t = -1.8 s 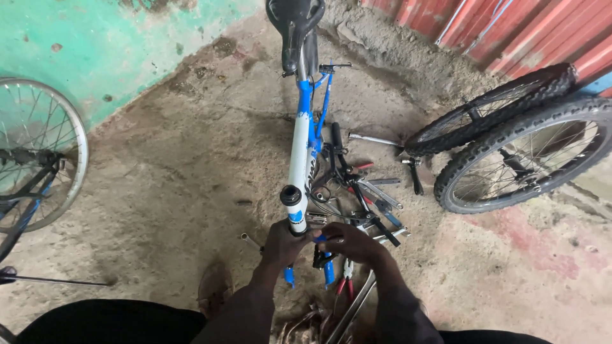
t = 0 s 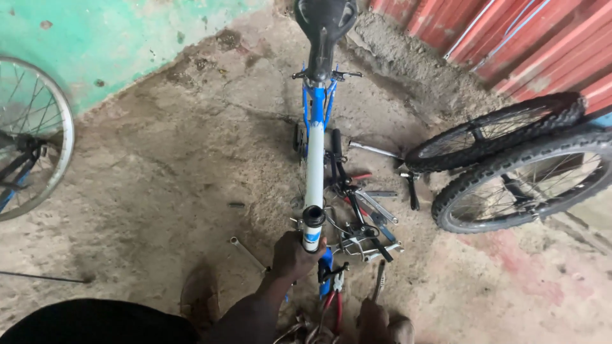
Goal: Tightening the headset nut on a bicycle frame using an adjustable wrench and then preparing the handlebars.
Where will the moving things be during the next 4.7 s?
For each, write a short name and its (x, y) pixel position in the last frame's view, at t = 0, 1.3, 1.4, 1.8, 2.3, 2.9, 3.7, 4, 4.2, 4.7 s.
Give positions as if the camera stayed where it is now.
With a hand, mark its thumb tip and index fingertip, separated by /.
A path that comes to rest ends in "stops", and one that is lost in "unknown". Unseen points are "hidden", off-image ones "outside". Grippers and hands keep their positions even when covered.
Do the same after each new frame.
blue and white bicycle frame: (316, 153) (329, 163) (326, 160) (319, 158) (319, 158) (317, 158) (317, 140) (316, 148) (327, 155) (328, 158)
large adjustable wrench: (376, 294) (389, 216) (381, 211) (365, 204) (366, 236) (362, 260) (416, 233) (383, 244) (373, 282) (364, 305)
left hand: (326, 243)/(312, 252) (329, 253)/(311, 255) (326, 250)/(310, 254) (322, 251)/(306, 252) (319, 247)/(305, 249) (318, 251)/(310, 247) (322, 231)/(308, 243) (317, 243)/(307, 246) (328, 248)/(312, 257) (330, 253)/(314, 260)
right hand: (373, 328)/(372, 329) (399, 209)/(401, 217) (391, 204)/(393, 213) (369, 196)/(391, 211) (386, 243)/(397, 267) (373, 285)/(390, 303) (422, 243)/(422, 262) (388, 249)/(381, 270) (364, 272)/(360, 290) (347, 309)/(351, 308)

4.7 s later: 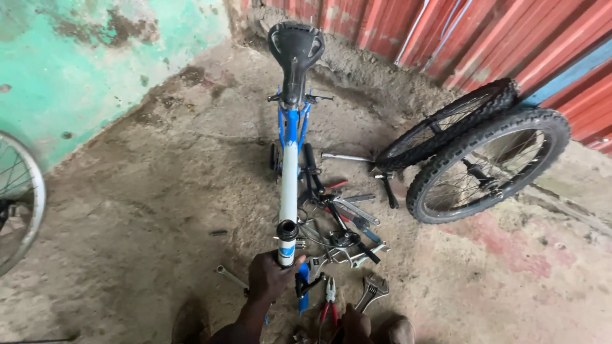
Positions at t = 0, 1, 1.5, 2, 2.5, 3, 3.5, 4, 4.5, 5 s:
blue and white bicycle frame: (290, 169) (290, 170) (291, 170) (249, 167) (248, 168) (246, 167) (246, 167) (254, 166) (274, 169) (287, 166)
large adjustable wrench: (360, 308) hidden hidden hidden hidden hidden (348, 316) stops
black handlebar with stem and brake levers: (332, 207) (329, 200) (349, 205) (331, 237) (315, 237) (317, 250) (348, 254) (298, 287) (345, 257) (318, 234)
right hand: (343, 314)/(347, 312) (324, 206)/(333, 202) (338, 203)/(345, 195) (331, 215)/(329, 231) (310, 211)/(309, 213) (312, 244)/(311, 243) (335, 244)/(342, 236) (298, 293)/(302, 266) (356, 204)/(360, 240) (338, 188)/(339, 182)

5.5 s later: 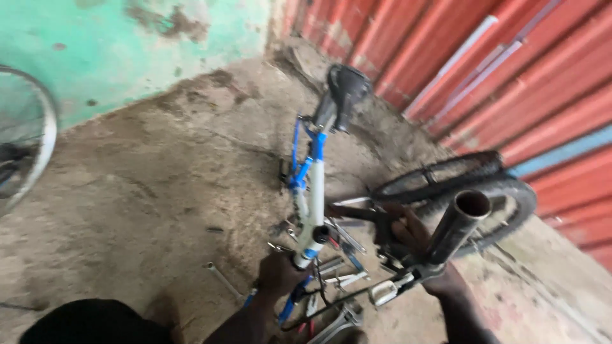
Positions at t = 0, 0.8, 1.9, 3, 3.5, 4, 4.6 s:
blue and white bicycle frame: (318, 183) (313, 185) (315, 184) (342, 191) (342, 192) (352, 190) (352, 190)
black handlebar with stem and brake levers: (397, 239) (396, 247) (399, 227) (449, 228) (446, 225) (438, 222) (348, 268)
left hand: (314, 265)/(299, 263) (309, 264)/(300, 267) (312, 265)/(299, 265) (343, 270)/(324, 267) (342, 278)/(323, 261) (368, 221)/(364, 229) (334, 192)/(337, 201)
right hand: (398, 260)/(401, 210) (379, 226)/(401, 214) (408, 193)/(379, 208) (461, 202)/(437, 209) (457, 203)/(434, 207) (444, 205)/(418, 212) (365, 237)/(365, 220)

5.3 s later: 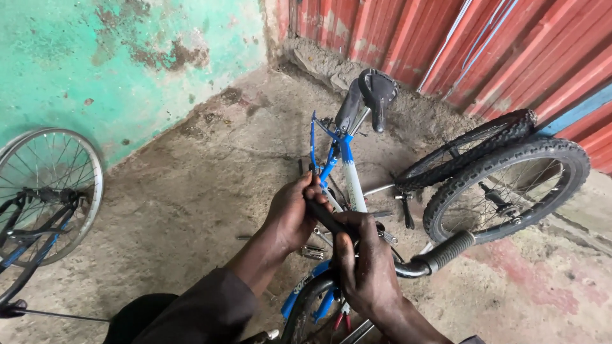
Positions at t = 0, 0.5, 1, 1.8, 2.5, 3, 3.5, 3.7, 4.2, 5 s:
black handlebar with stem and brake levers: (342, 272) (395, 211) (331, 210) (298, 241) (308, 234) (314, 232) (312, 234) (315, 237) (323, 234) (315, 225)
left hand: (310, 172)/(317, 179) (323, 314)/(308, 316) (304, 192)/(331, 201) (294, 185)/(300, 215) (314, 173)/(313, 207) (312, 175)/(316, 209) (308, 174)/(313, 206) (312, 177)/(316, 209) (315, 177)/(319, 208) (299, 170)/(307, 198)
right hand: (342, 234)/(339, 221) (409, 180)/(408, 167) (353, 221)/(364, 176) (394, 200)/(377, 201) (374, 242)/(376, 217) (379, 237)/(374, 218) (374, 233)/(389, 186) (353, 234)/(366, 199) (349, 227)/(350, 210) (372, 215)/(373, 182)

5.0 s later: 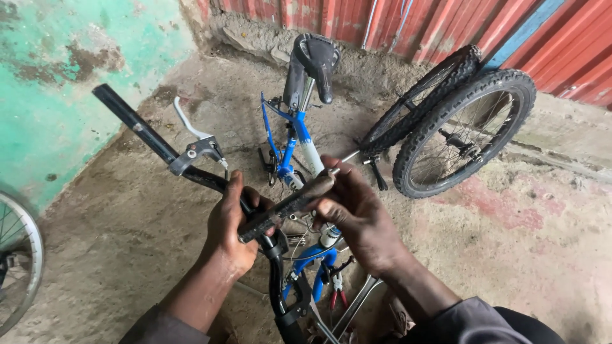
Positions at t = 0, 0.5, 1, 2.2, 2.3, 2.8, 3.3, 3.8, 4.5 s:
black handlebar with stem and brake levers: (265, 231) (261, 229) (263, 228) (270, 223) (267, 225) (267, 221) (277, 217) (280, 225) (282, 224)
left hand: (236, 171)/(252, 201) (236, 167)/(261, 200) (237, 170)/(267, 204) (221, 170)/(271, 191) (219, 174)/(271, 195) (226, 175)/(259, 200) (248, 174)/(273, 195) (264, 186)/(293, 202) (263, 190)/(289, 205)
right hand: (319, 209)/(318, 168) (328, 200)/(322, 174) (342, 190)/(322, 177) (335, 196)/(328, 173) (333, 199)/(326, 176) (357, 177)/(347, 163) (429, 202)/(415, 196) (509, 326)/(500, 325) outside

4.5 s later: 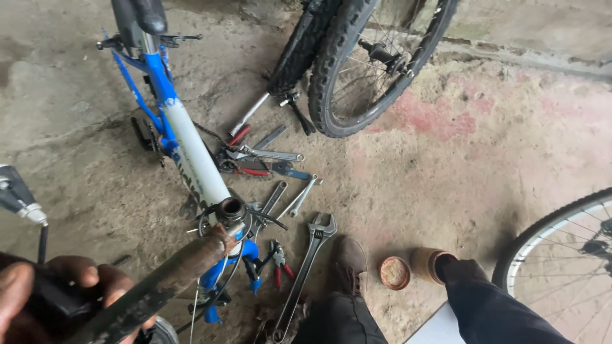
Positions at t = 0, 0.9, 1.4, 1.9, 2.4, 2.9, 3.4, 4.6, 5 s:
black handlebar with stem and brake levers: (91, 320) outside outside outside outside outside outside outside outside
left hand: (26, 271)/(93, 281) outside outside outside outside outside outside outside outside
right hand: (442, 308)/(441, 298) (337, 243)/(315, 221) outside/(24, 319) outside/(28, 283) outside/(18, 266) outside/(32, 271) outside outside outside/(16, 232)

